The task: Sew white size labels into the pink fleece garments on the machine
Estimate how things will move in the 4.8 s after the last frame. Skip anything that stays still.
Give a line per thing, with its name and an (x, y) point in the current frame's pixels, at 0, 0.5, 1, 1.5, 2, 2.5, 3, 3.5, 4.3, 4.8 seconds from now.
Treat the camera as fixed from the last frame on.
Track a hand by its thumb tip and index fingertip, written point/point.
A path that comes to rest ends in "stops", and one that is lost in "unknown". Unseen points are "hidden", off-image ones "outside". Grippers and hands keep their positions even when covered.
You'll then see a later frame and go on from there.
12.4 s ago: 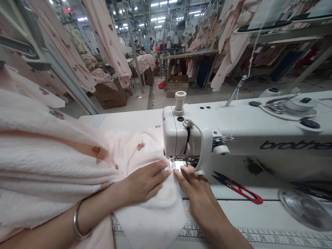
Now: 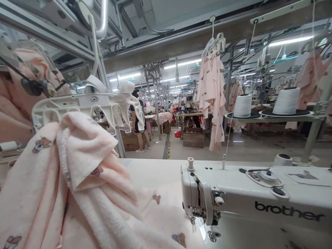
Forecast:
pink fleece garment: (86, 190) (86, 190) (86, 190) (86, 190) (87, 214) (91, 217) (89, 227) (90, 227) (89, 226) (93, 224)

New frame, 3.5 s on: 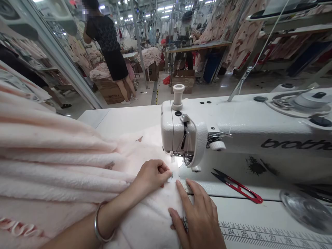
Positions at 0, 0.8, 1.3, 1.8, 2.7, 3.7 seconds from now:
pink fleece garment: (80, 169) (76, 170) (79, 168) (80, 159) (77, 157) (46, 155)
white size label: (172, 176) (173, 178) (173, 177) (171, 168) (170, 164) hidden
left hand: (172, 173)/(168, 176) (167, 206)/(174, 182) (165, 200)/(176, 183) (163, 188)/(173, 173) (162, 183)/(171, 168) (163, 173)/(172, 158)
right hand: (174, 207)/(178, 182) (174, 207)/(179, 183) (176, 206)/(181, 184) (190, 162)/(182, 157) (191, 185)/(174, 167) unknown

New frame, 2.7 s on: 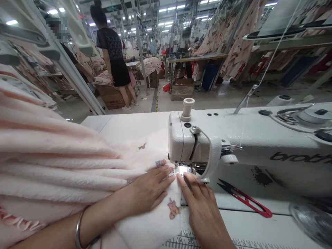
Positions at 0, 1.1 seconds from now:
pink fleece garment: (80, 166) (52, 163)
left hand: (167, 194)/(176, 178) (167, 183)/(177, 167)

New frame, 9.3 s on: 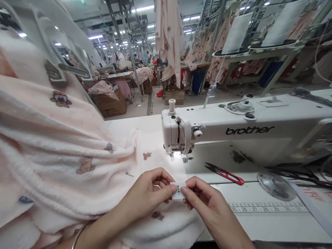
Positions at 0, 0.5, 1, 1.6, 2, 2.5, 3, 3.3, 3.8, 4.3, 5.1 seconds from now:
pink fleece garment: (75, 159) (83, 157) (82, 163) (89, 165) (89, 164) (87, 165) (87, 164) (88, 164) (89, 163) (89, 161) (93, 159)
white size label: (178, 190) (163, 165) (170, 169) (174, 172) (174, 172) (174, 172) (174, 173) (174, 173) (175, 172) (172, 165) (170, 160)
left hand: (179, 186)/(173, 188) (165, 165)/(162, 168) (161, 166)/(161, 168) (174, 169)/(171, 173) (172, 169)/(170, 173) (168, 172)/(169, 164) (168, 197)/(176, 177) (167, 198)/(176, 178) (169, 196)/(177, 178) (167, 189)/(173, 169) (167, 182)/(172, 165)
right hand: (182, 186)/(185, 197) (197, 195)/(192, 186) (177, 204)/(172, 192) (183, 193)/(179, 177) (183, 192)/(179, 176) (183, 191)/(179, 177) (183, 191)/(179, 177) (183, 191)/(179, 176) (186, 187)/(182, 174) (191, 169)/(178, 162) (190, 177)/(175, 164)

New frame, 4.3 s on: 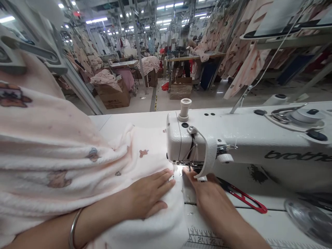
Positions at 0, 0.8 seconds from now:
left hand: (167, 207)/(175, 182) (166, 200)/(174, 177)
right hand: (197, 185)/(181, 173) (195, 194)/(178, 175)

